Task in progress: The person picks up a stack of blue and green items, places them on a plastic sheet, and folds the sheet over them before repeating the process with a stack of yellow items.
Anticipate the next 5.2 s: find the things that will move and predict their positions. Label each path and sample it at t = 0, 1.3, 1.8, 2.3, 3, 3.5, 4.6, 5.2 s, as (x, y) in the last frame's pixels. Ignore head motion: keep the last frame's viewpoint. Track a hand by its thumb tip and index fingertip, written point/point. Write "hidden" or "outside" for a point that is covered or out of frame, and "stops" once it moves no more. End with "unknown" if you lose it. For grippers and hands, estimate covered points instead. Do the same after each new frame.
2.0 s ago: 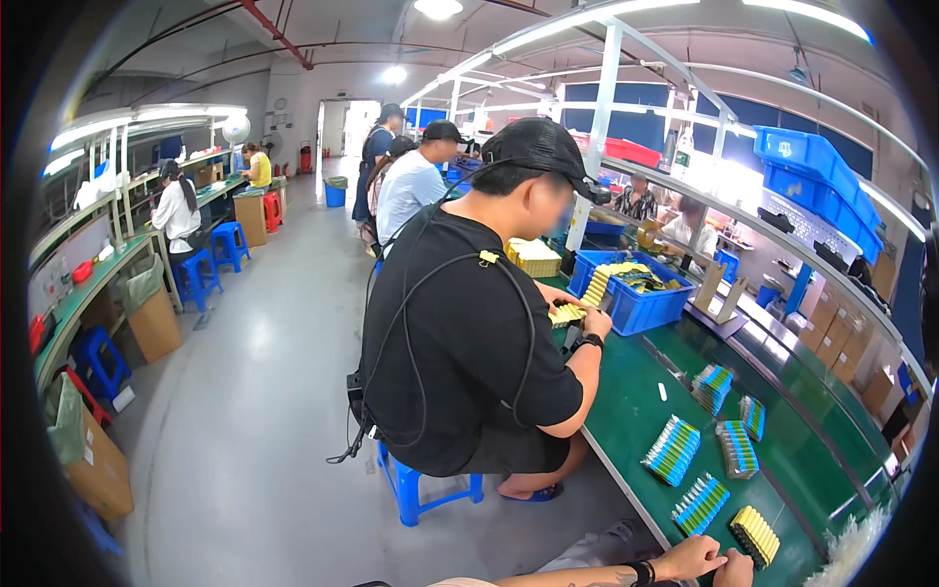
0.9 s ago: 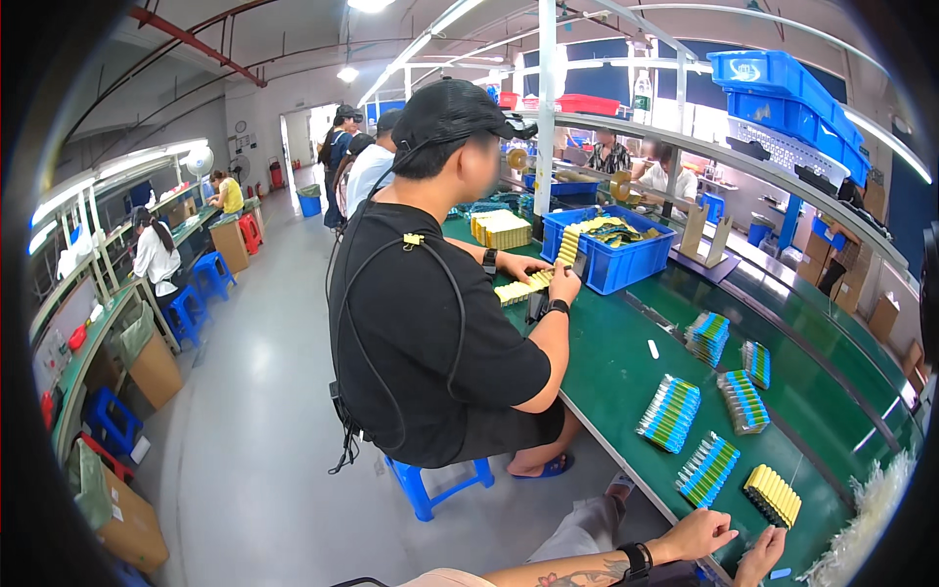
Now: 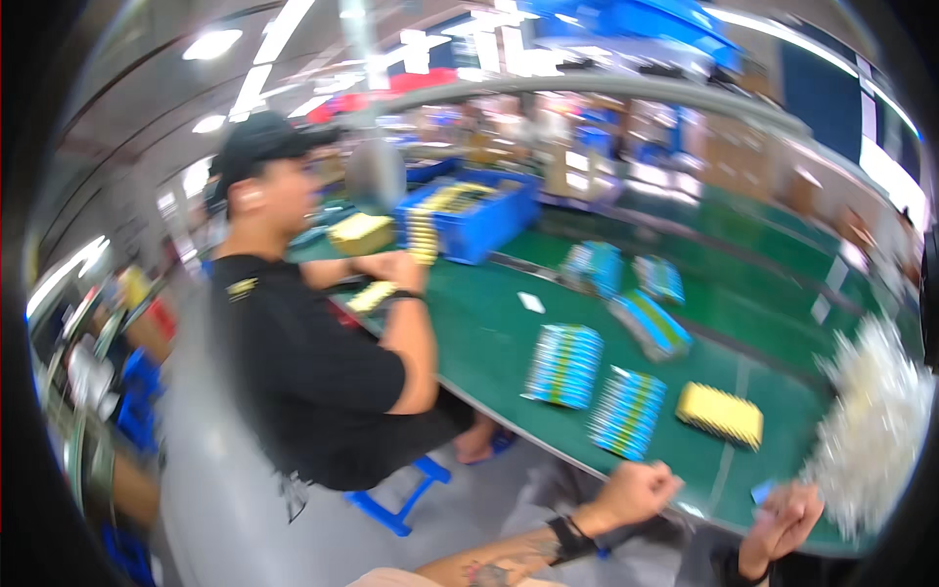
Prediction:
strip of blue-green nail files with yellow backs: (627, 414) (627, 414) (627, 414) (621, 405) (647, 368) (701, 324) (680, 437) (638, 498)
left hand: (677, 480)/(660, 484) (667, 492)/(653, 496) (659, 496)/(648, 498) (667, 502)/(655, 502) (624, 472)/(622, 446) (628, 468)/(626, 444) (594, 486)/(573, 454) (548, 485)/(550, 462)
right hand: (799, 505)/(792, 509) (859, 345)/(865, 337) (723, 458)/(728, 436) (624, 463)/(614, 427) (667, 375)/(667, 377) (742, 272)/(731, 274) (696, 415)/(707, 403) (670, 485)/(670, 477)

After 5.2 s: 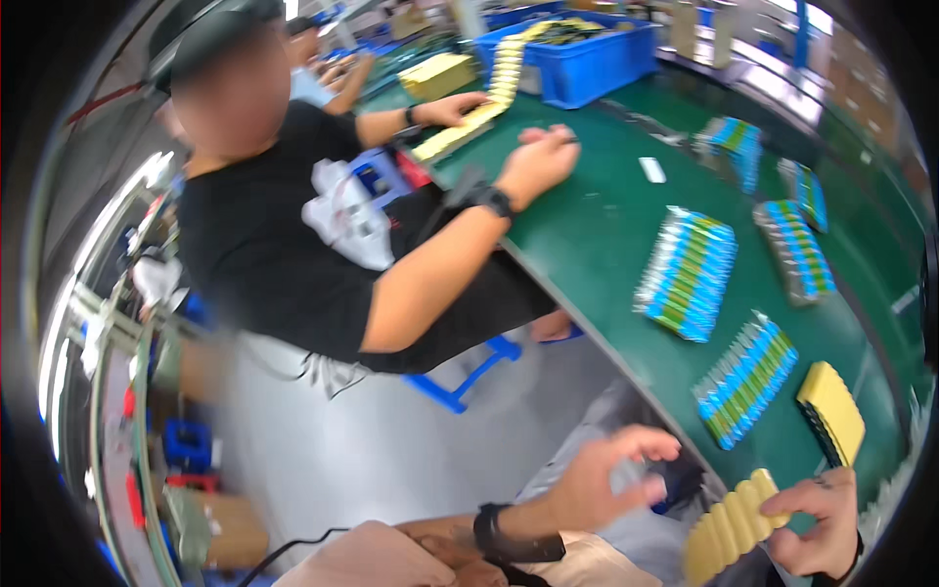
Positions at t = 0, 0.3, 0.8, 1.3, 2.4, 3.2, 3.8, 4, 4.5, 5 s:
strip of blue-green nail files with yellow backs: (732, 528) (756, 552) (740, 553) (712, 575) (771, 536) (761, 540) (794, 536) (788, 527) (784, 522) (774, 510)
small light-blue tool: (820, 528) (820, 528) (820, 528) (820, 528) (812, 537) (797, 547) (797, 502) (796, 485) (798, 484) (799, 493)
left hand: (641, 465)/(654, 426) (727, 575)/(756, 544) (699, 546)/(684, 549) (665, 561)/(687, 555) (721, 552)/(760, 527) (784, 489)/(796, 459) (781, 519)/(788, 506) (795, 489)/(789, 482) stops
right hand: (771, 535)/(777, 521) (788, 558)/(795, 551) (796, 563)/(793, 559) outside/(753, 586) (809, 546)/(822, 534) (791, 558)/(797, 561) (814, 538)/(830, 511) (791, 506)/(800, 494) (778, 501)/(781, 492) (781, 512)/(778, 509)

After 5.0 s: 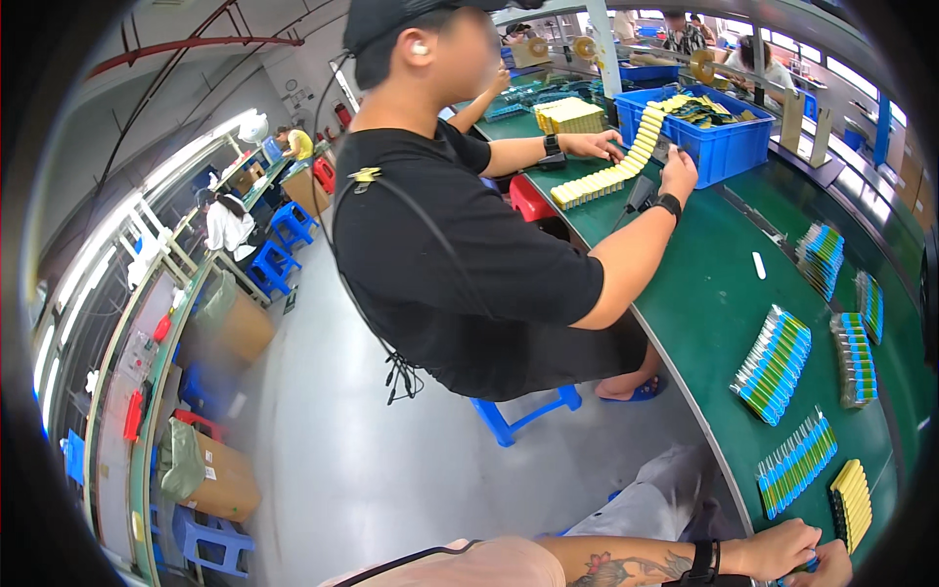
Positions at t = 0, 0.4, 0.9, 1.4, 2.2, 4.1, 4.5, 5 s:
left hand: (811, 556)/(802, 555) (811, 557)/(805, 559) (807, 555)/(800, 553) (808, 553)/(800, 552) (810, 552)/(810, 546) outside/(791, 581) outside/(780, 586) outside/(783, 585)
right hand: (793, 578)/(791, 576) (799, 579)/(795, 576) (801, 585)/(799, 584) (806, 581)/(806, 586) (801, 585)/outside outside outside unknown

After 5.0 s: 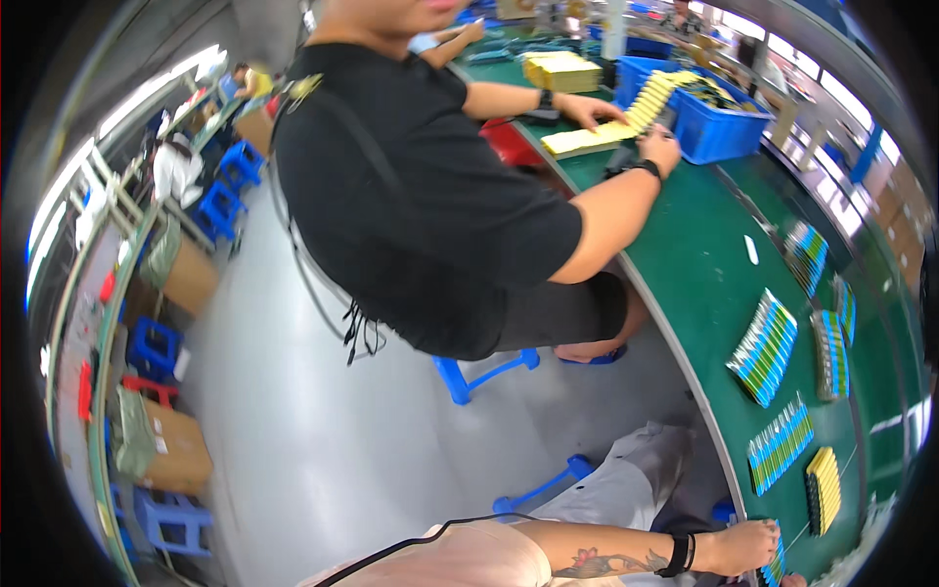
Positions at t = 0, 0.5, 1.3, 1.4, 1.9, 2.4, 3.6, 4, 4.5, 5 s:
strip of blue-green nail files with yellow backs: (772, 561) (777, 563) (785, 568) (778, 567) (769, 560) (768, 563) (818, 486) stops
clear plastic wrapper: hidden hidden hidden hidden hidden hidden (780, 561) (759, 541) (762, 533) (778, 531)
left hand: (751, 570)/(760, 560) (770, 569)/(771, 561) (774, 567)/(776, 561) (761, 561)/(765, 555) (747, 557)/(762, 547) (745, 577)/(751, 568) (834, 470)/(840, 462) (804, 519)/(806, 516) (804, 508)/(800, 512) (806, 507)/(796, 515)
right hand: outside/(786, 580) outside outside outside outside/(782, 582) outside (806, 553)/(827, 532) (743, 554)/(766, 528) (762, 540)/(769, 541) (782, 544)/(790, 544)

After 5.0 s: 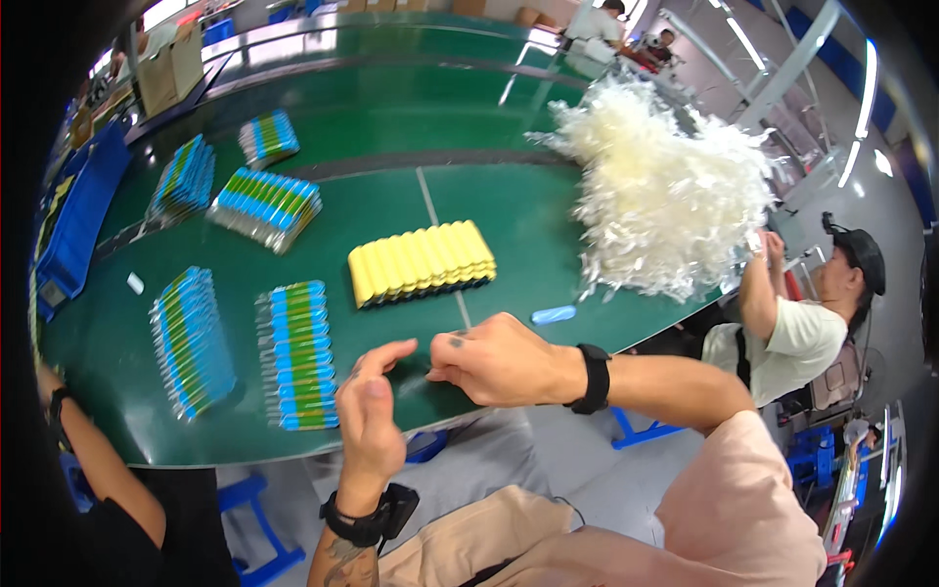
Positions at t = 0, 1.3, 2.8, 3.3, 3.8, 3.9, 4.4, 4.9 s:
strip of blue-green nail files with yellow backs: (298, 355) (298, 355) (294, 351) (283, 259) (297, 134) (315, 92) (305, 324) (444, 389)
left hand: (376, 370)/(411, 347) (476, 483)/(462, 480) (368, 453)/(335, 426) (382, 443)/(336, 414) (376, 447)/(343, 426) (375, 449)/(343, 428) (434, 435)/(288, 431) (387, 456)/(386, 429)
right hand: (448, 375)/(455, 362) (443, 371)/(416, 329) (337, 403)/(331, 392) (286, 224)/(300, 240) (341, 74)/(330, 92) (345, 64)/(333, 81) (341, 331)/(298, 303) (515, 327)/(509, 309)

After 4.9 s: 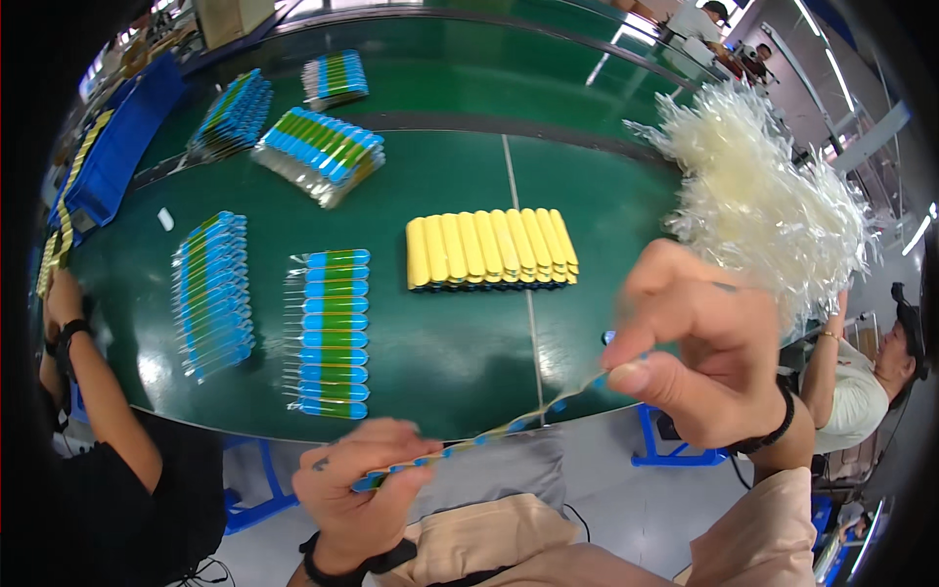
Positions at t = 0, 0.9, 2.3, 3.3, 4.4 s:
strip of blue-green nail files with yellow backs: (491, 433) (533, 421) (530, 420) (531, 396) (525, 405)
small light-blue tool: (609, 338) (609, 338) (598, 376) (515, 345) (496, 361)
left hand: (407, 471)/(412, 448) (450, 453)/(467, 440) (460, 420)/(455, 381) (502, 360)/(489, 371) (494, 354)/(482, 359)
right hand: (604, 388)/(600, 360) (609, 418)/(599, 411) (607, 381)/(621, 377) (510, 382)/(512, 369) (491, 395)/(495, 381)

